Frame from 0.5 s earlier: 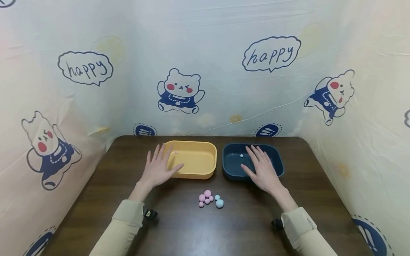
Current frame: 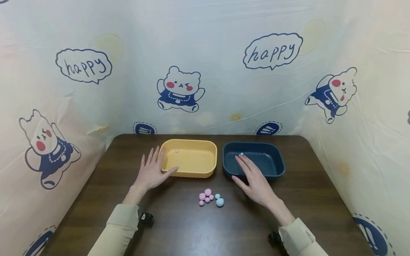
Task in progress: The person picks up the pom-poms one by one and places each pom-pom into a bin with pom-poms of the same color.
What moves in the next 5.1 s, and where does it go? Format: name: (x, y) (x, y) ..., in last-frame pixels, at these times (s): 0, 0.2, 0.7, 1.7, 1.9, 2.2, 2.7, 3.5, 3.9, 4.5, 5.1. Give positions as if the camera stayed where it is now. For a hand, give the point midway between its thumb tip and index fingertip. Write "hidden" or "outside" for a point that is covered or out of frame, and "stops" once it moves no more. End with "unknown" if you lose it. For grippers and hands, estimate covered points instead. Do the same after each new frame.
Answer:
right hand: (228, 167) (223, 172) (213, 183) (207, 189) (205, 190) stops

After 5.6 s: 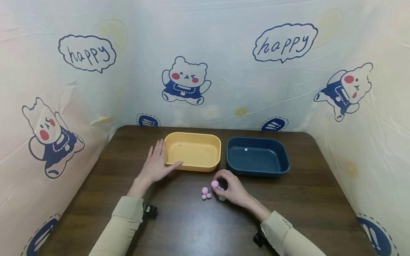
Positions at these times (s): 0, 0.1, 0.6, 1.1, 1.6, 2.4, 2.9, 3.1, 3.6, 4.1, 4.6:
large pink pom-pom: (215, 184) (215, 183) (216, 181) (216, 180) (216, 178) (214, 178) (213, 178) (212, 178) (211, 175) (212, 172) (211, 168)
small pink pom-pom: hidden hidden hidden hidden (221, 180) (214, 197) stops
right hand: (207, 184) (207, 184) (208, 182) (208, 181) (208, 180) (206, 180) (205, 180) (205, 180) (203, 177) (204, 174) (204, 169)

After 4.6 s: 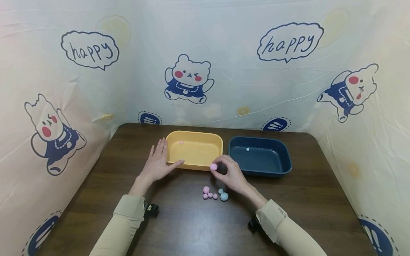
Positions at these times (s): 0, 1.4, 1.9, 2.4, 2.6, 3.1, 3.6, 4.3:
large pink pom-pom: (213, 167) (203, 155) (200, 150) stops
right hand: (206, 169) (195, 156) (193, 151) (192, 150) (192, 150) (191, 149) (192, 151) (198, 169)

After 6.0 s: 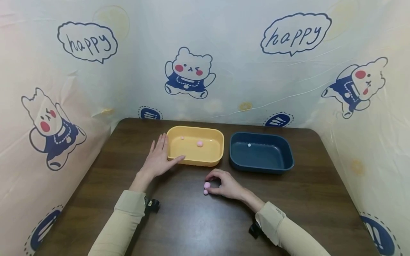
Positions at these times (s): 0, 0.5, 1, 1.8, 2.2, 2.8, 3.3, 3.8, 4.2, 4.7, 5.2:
large pink pom-pom: (207, 185) (207, 184) (208, 181) (207, 168) (206, 159) (202, 149) (201, 145) (201, 145) (200, 143) (186, 148) (171, 153)
right hand: (200, 185) (200, 185) (200, 182) (199, 169) (198, 160) (194, 150) (194, 146) (194, 146) (194, 143) (199, 147) (203, 159)

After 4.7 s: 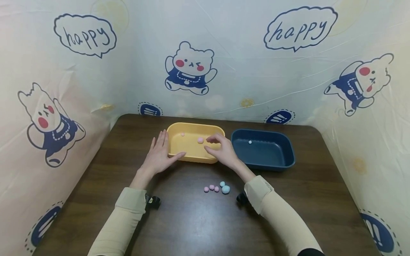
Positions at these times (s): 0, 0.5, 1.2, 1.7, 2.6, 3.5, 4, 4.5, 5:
large pink pom-pom: (186, 145) (171, 151) stops
small pink pom-pom: (206, 189) (206, 189) (206, 189) (206, 189) (206, 189) (207, 186) (209, 179) (211, 169) (212, 158)
right hand: (200, 144) (204, 157) (206, 171) (202, 185) (200, 188) (199, 187) (202, 180) (204, 170) (204, 160)

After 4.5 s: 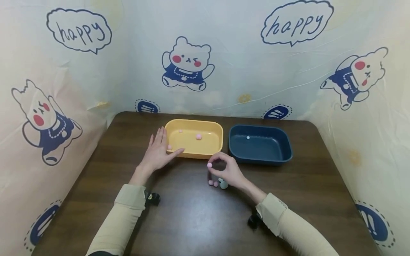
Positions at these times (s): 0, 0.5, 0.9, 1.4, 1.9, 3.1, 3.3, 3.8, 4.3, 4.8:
small pink pom-pom: (209, 165) (210, 154) (209, 150) (205, 145) (203, 141) (200, 135) (200, 135) (197, 142) stops
right hand: (202, 166) (203, 156) (202, 151) (199, 146) (196, 141) (193, 136) (192, 135) (196, 136) (199, 144) (199, 153)

